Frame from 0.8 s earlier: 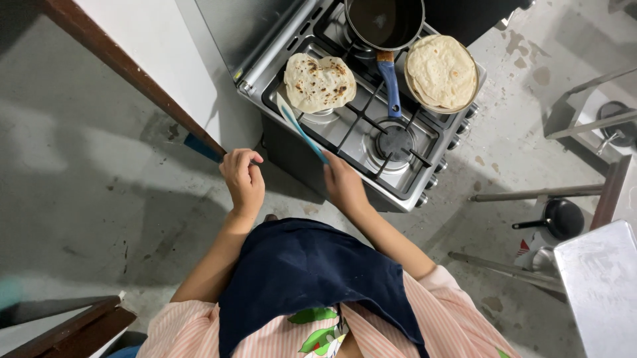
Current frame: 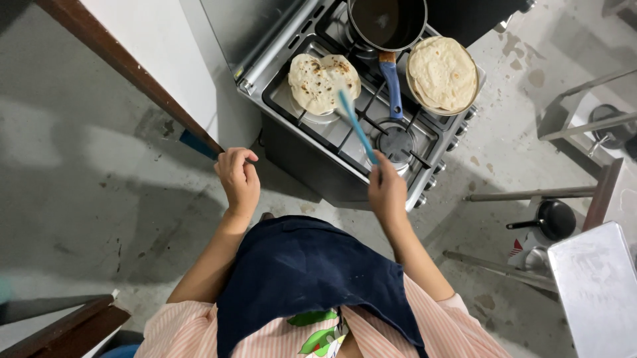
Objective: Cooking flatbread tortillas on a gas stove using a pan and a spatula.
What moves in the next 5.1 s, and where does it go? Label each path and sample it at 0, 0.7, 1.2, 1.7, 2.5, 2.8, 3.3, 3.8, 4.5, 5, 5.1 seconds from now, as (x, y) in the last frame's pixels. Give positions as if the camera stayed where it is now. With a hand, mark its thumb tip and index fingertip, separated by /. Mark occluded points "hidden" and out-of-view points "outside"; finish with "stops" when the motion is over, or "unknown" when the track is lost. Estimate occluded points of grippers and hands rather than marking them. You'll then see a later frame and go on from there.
blue-handled silicone spatula: (356, 126) (369, 123) (356, 111) (381, 127) (351, 147) (342, 144) (344, 178) (385, 158) (354, 162) (335, 142) (329, 140)
tortilla with charred spots: (323, 84) (323, 84) (300, 83) (320, 71) stops
left hand: (247, 162)/(255, 159) (286, 126)/(293, 119) (335, 88)/(339, 85) (277, 59)/(290, 44) (201, 144)/(211, 130) (206, 148)/(215, 134) (197, 157)/(204, 143) (217, 110)/(217, 106) (205, 118)/(203, 112) (251, 156)/(252, 152) (255, 158)/(255, 154)
right hand: (374, 168)/(376, 152) (379, 149)/(376, 145) (369, 139)/(366, 134) (388, 157)/(392, 149) (368, 171)/(370, 162) (358, 165)/(361, 156) (372, 196)/(369, 189) (409, 187)/(407, 180) (369, 189)/(373, 178) (343, 171)/(349, 160) (338, 170)/(344, 159)

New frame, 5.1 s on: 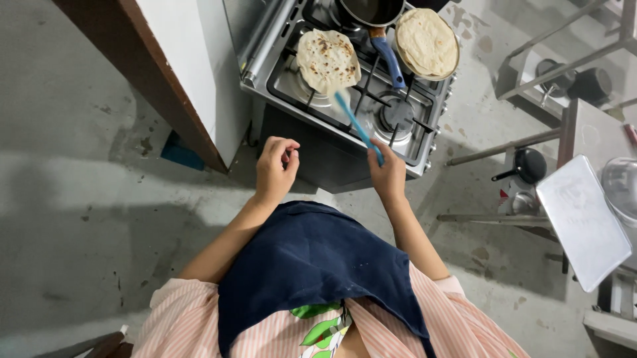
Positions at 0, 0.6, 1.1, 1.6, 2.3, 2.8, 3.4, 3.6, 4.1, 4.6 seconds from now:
blue-handled silicone spatula: (356, 123) (359, 111) (344, 70) (348, 64) (383, 94) (378, 79) (374, 73) (369, 76) (372, 113) (348, 119)
tortilla with charred spots: (327, 61) (327, 61) (327, 61) (327, 61) (327, 61) (327, 61) (317, 40) (315, 46) (317, 68) (316, 78)
left hand: (294, 150)/(295, 145) (289, 148)/(292, 143) (293, 150)/(295, 144) (293, 145)/(296, 139) (325, 133)/(330, 127) (329, 85)/(333, 77) (322, 52)/(326, 41) (322, 51)/(328, 40) (337, 85)/(345, 79) (372, 164)/(375, 159)
right hand: (370, 150)/(373, 139) (369, 139)/(372, 126) (356, 105)/(357, 86) (361, 104)/(362, 86) (397, 128)/(398, 115) (385, 112)/(387, 95) (394, 99)/(387, 90) (390, 100)/(382, 92) (398, 141)/(391, 132) (377, 175)/(380, 167)

